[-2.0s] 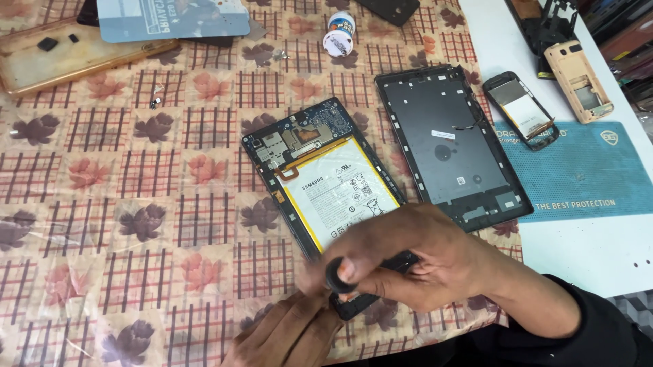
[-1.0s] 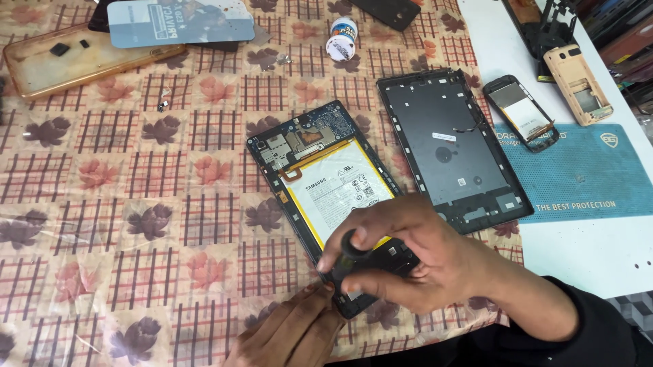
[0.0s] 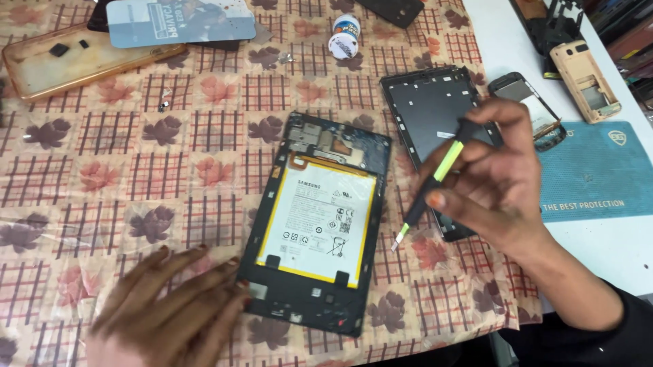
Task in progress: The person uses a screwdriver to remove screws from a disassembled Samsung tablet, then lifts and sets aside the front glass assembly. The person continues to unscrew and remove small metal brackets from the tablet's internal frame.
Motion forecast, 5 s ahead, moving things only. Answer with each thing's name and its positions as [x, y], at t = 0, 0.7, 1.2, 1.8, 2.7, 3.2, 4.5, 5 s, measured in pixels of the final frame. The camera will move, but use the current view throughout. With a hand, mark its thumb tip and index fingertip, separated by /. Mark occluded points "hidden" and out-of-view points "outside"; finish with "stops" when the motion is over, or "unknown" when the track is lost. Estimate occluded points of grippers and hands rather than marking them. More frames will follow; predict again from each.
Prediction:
black and green screwdriver: [437, 178] [469, 138] [430, 169] [457, 142] [429, 251] [436, 254] [457, 273] [455, 267]
opened Samsung tablet with white battery: [317, 221] [317, 220] [316, 212] [318, 213] [328, 201] stops
black tablet back cover: [451, 151] [446, 151] [446, 188] stops
left hand: [239, 291]/[231, 286] [312, 337]/[301, 292] [328, 328]/[308, 285] [324, 320]/[301, 283] [355, 349]/[352, 327] [356, 351]/[345, 314] [344, 338]/[339, 310] [354, 349]/[337, 310]
right hand: [435, 189]/[471, 117] [467, 149]/[507, 98] [427, 182]/[446, 120] [452, 148]/[505, 96] [418, 285]/[461, 215] [420, 285]/[455, 227] [456, 299]/[492, 268] [460, 287]/[478, 262]

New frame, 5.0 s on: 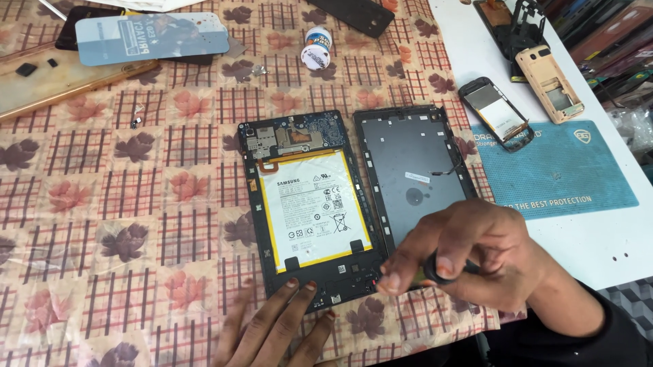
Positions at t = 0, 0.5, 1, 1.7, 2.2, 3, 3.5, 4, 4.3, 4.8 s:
black and green screwdriver: [424, 273] [412, 268] [416, 264] [414, 262] [414, 256] [416, 162] [414, 157] [440, 145] [450, 142] [383, 235]
left hand: [337, 361]/[320, 322] [372, 353]/[371, 320] [379, 329]/[378, 312] [375, 320]/[371, 309] [378, 326]/[374, 309] [375, 321]/[375, 308] [376, 322]/[374, 308] [375, 321]/[372, 309] [366, 339]/[367, 325] [352, 337]/[345, 325]
right hand: [431, 292]/[445, 267] [407, 294]/[427, 251] [410, 300]/[442, 261] [418, 288]/[434, 255] [427, 265]/[447, 233] [408, 179]/[427, 108] [403, 183]/[399, 165] [424, 162]/[422, 143] [431, 155]/[434, 138] [379, 273]/[369, 228]

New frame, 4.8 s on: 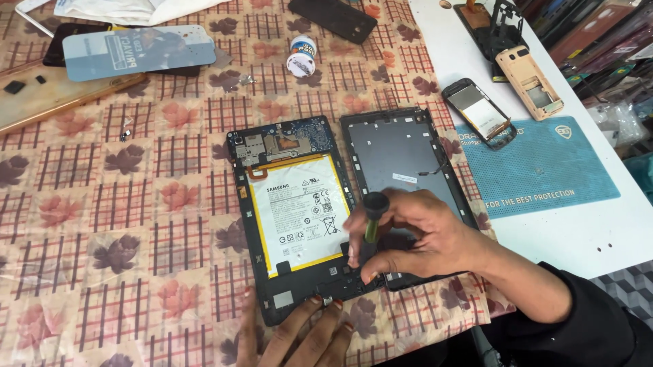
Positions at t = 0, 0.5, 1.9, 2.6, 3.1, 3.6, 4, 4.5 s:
black and green screwdriver: [369, 236] [388, 231] [390, 238] [394, 226] [397, 227] [402, 232] [398, 232] [413, 216]
right hand: [367, 274]/[354, 230] [376, 260]/[398, 193] [386, 265]/[392, 224] [401, 237]/[412, 198] [404, 245]/[421, 208] [406, 252]/[423, 212] [404, 253]/[420, 211] [425, 224]/[454, 184]

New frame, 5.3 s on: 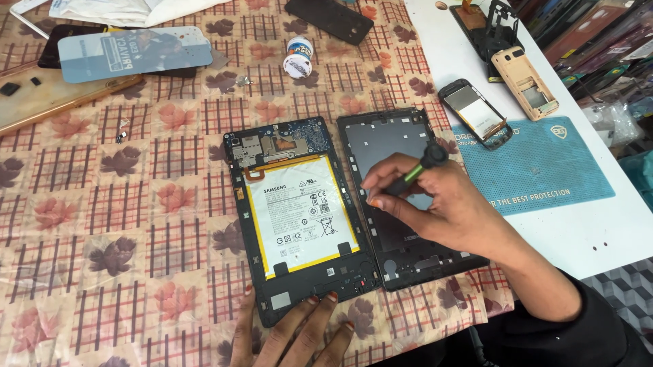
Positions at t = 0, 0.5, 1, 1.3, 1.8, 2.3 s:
black and green screwdriver: [409, 177] [417, 153] [424, 172] [364, 250] [338, 237] [307, 226]
left hand: [343, 338]/[340, 323] [340, 339]/[340, 323] [334, 348]/[330, 322] [330, 355]/[317, 304] [299, 343]/[310, 307] [305, 351]/[311, 307]
right hand: [379, 204]/[371, 188] [392, 177]/[394, 161] [397, 199]/[389, 192] [352, 284]/[339, 255] [340, 278]/[340, 204] [306, 258]/[313, 191]

